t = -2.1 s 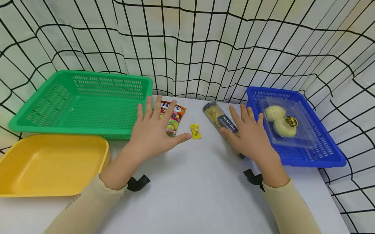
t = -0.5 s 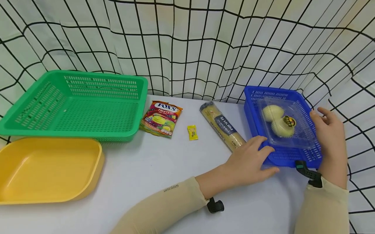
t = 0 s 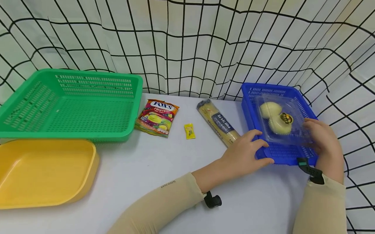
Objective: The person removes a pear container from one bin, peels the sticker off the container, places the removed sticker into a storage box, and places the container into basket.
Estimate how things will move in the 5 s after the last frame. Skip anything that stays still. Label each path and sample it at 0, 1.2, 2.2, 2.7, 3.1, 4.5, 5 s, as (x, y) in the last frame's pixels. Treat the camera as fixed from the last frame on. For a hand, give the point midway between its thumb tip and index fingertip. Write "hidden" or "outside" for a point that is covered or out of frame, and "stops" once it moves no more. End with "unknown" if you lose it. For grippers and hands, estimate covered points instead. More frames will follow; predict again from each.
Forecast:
clear plastic container of pears: (282, 120) (281, 117) (290, 111) (278, 114) (261, 117) (209, 127) (195, 141)
black and gold sticker: (286, 118) (284, 115) (299, 106) (288, 107) (271, 110) (217, 124) (201, 137)
left hand: (262, 153) (261, 153) (254, 121) (238, 98) (222, 93) (170, 125) (157, 143)
right hand: (298, 118) (294, 117) (313, 106) (302, 108) (284, 109) (231, 113) (214, 121)

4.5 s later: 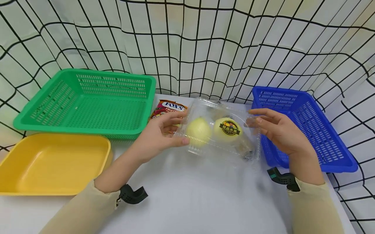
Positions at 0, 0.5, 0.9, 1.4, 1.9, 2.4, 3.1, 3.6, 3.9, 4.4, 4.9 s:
clear plastic container of pears: (220, 131) (206, 143) (196, 148) (200, 149) (200, 149) (203, 145) stops
black and gold sticker: (229, 128) (212, 140) (204, 146) (205, 148) (205, 148) (205, 148) (205, 148) (204, 148) (204, 150) (206, 150) (200, 135)
left hand: (180, 126) (167, 144) (160, 153) (160, 155) (160, 155) (161, 154) (161, 154) (161, 154) (161, 154) (162, 154) (160, 151)
right hand: (244, 117) (226, 125) (215, 129) (215, 131) (215, 129) (215, 125) (198, 142) (197, 144) (199, 145) (201, 146) (198, 133)

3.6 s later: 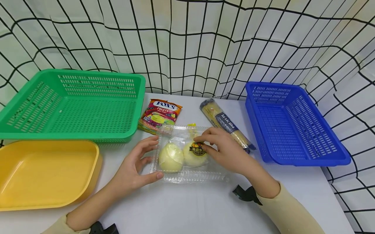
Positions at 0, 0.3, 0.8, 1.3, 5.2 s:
black and gold sticker: (197, 149) (198, 150) (200, 151) (192, 137) (83, 184)
right hand: (190, 145) (193, 146) (195, 147) (190, 135) (47, 176)

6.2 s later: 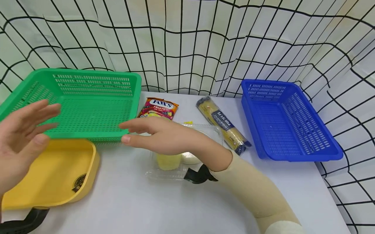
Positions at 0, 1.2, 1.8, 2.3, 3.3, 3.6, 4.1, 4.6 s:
clear plastic container of pears: (185, 156) (185, 156) (185, 156) (190, 152) (182, 137) (169, 127) (140, 109) (107, 97)
left hand: (54, 118) (154, 149) (154, 153) (153, 155) (139, 142) (125, 133) (93, 115) (56, 99)
right hand: (116, 132) (215, 134) (214, 146) (215, 147) (215, 131) (204, 121) (177, 106) (146, 93)

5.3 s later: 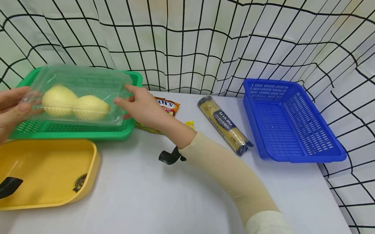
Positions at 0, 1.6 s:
clear plastic container of pears: (78, 96) (82, 108)
left hand: (28, 97) (39, 105)
right hand: (113, 91) (99, 99)

